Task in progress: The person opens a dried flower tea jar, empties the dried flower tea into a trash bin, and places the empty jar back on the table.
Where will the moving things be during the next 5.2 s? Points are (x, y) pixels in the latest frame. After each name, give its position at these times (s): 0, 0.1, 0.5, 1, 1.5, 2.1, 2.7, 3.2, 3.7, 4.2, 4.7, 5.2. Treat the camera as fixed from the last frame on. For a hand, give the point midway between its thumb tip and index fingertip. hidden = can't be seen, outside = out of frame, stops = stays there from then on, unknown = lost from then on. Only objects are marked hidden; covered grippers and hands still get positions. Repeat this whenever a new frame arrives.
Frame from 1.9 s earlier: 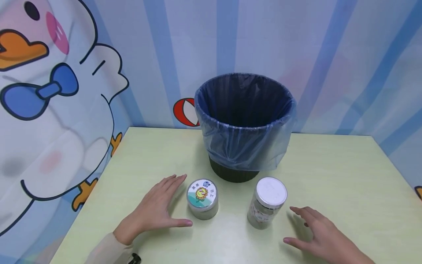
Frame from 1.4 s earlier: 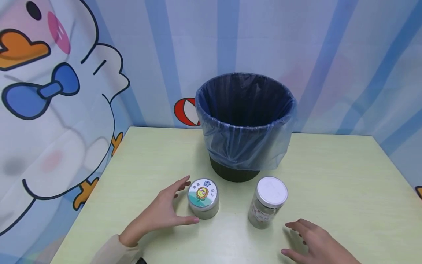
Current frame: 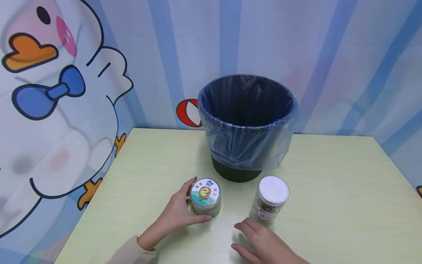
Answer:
short clear plastic jar: (206, 203) (206, 203) (206, 203) (206, 202) (204, 203) (204, 202) (205, 200) (208, 199) (210, 197) (223, 190) (233, 182) (238, 179)
round lid with sunflower sticker: (205, 192) (205, 192) (205, 193) (205, 192) (206, 192) (206, 193) (208, 191) (212, 191) (222, 192) (239, 184) (254, 180) (260, 177)
dried flower tea: hidden hidden hidden hidden hidden hidden hidden hidden (197, 199) (209, 195) (220, 186) (226, 182)
left hand: (204, 190) (204, 190) (205, 190) (207, 191) (205, 192) (206, 192) (208, 189) (210, 189) (216, 189) (229, 182) (240, 179) (244, 175)
right hand: (230, 228) (228, 226) (222, 216) (214, 198) (204, 188) (200, 187) (203, 186) (205, 186) (212, 188) (227, 181) (241, 172) (246, 172)

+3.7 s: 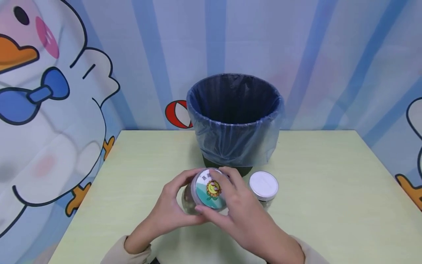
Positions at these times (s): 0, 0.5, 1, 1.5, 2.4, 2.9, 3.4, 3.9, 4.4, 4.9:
short clear plastic jar: (202, 194) (214, 187) (223, 179) (228, 175) (229, 175) (226, 169) (224, 167) (224, 169) (226, 167) (228, 169)
round lid with sunflower sticker: (213, 189) (229, 180) (243, 175) (248, 172) (249, 171) (246, 167) (245, 163) (244, 166) (247, 163) (248, 165)
dried flower tea: (189, 198) (201, 192) (211, 183) (217, 180) (218, 179) (214, 174) stops
left hand: (208, 186) (220, 179) (230, 175) (234, 172) (236, 171) (234, 166) stops
right hand: (203, 185) (218, 178) (231, 168) (235, 168) (236, 172) (239, 175) (233, 158) (234, 166) (234, 157) (235, 165)

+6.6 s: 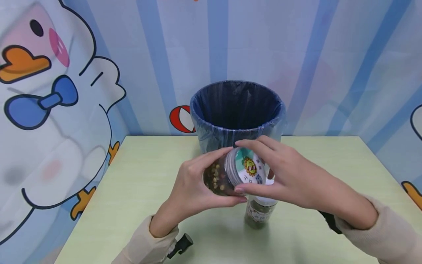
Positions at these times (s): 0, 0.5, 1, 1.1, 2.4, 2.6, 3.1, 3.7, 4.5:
round lid with sunflower sticker: (249, 168) (251, 169) (253, 169) (255, 169) (279, 162) (284, 162) (295, 161) (302, 167) (299, 185)
right hand: (234, 164) (239, 173) (241, 173) (242, 172) (265, 161) (269, 161) (278, 161) (284, 166) (280, 182)

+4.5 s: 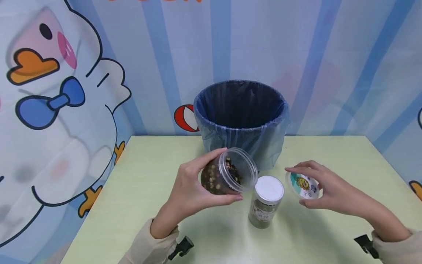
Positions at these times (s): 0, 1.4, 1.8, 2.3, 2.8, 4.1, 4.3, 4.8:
short clear plastic jar: (229, 172) (227, 173) (227, 173) (220, 170) (212, 162) (197, 144) (197, 141) (195, 133)
round lid with sunflower sticker: (303, 184) (297, 208) (294, 211) stops
dried flower tea: (219, 176) (217, 177) (217, 177) (210, 174) (203, 167) (190, 149) (190, 146) (188, 138)
left hand: (230, 170) (228, 172) (228, 172) (222, 168) (214, 161) (201, 144) (200, 141) (200, 134)
right hand: (284, 181) (281, 205) (280, 207) (279, 210) (279, 211) (277, 208) (278, 206) (287, 191)

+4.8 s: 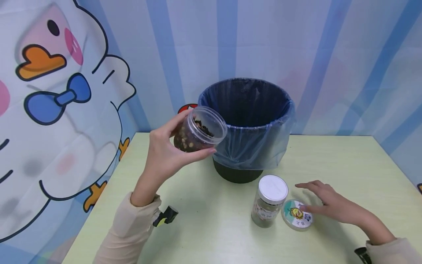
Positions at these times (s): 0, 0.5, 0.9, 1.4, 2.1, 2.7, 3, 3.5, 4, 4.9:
short clear plastic jar: (200, 131) (200, 126) (201, 121) (203, 117) (204, 107) (206, 97) (208, 93) (209, 91) (215, 90) (218, 92)
dried flower tea: (192, 136) (191, 132) (192, 126) (193, 123) (194, 114) (196, 103) (197, 101) (199, 99) (205, 99) (217, 103)
left hand: (204, 132) (204, 127) (205, 123) (206, 120) (208, 111) (210, 100) (212, 98) (214, 94) (218, 94) (224, 94)
right hand: (291, 191) (295, 169) (298, 152) (299, 134) (286, 104) (281, 95) stops

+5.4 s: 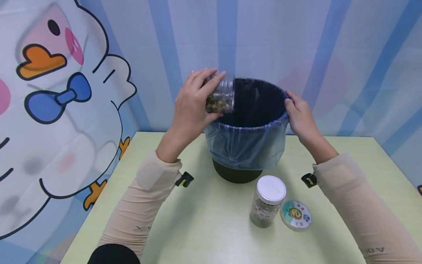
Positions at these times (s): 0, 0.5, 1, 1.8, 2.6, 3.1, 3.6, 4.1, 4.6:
short clear plastic jar: (215, 93) (217, 93) (218, 93) (222, 93) (225, 92) (223, 92) (223, 91) (225, 90) (229, 90)
dried flower tea: (217, 104) (219, 105) (219, 106) (222, 108) (229, 111) (227, 111) (226, 108) hidden hidden
left hand: (223, 96) (225, 97) (225, 97) (225, 96) (226, 87) (225, 87) (224, 86) (226, 87) (230, 89)

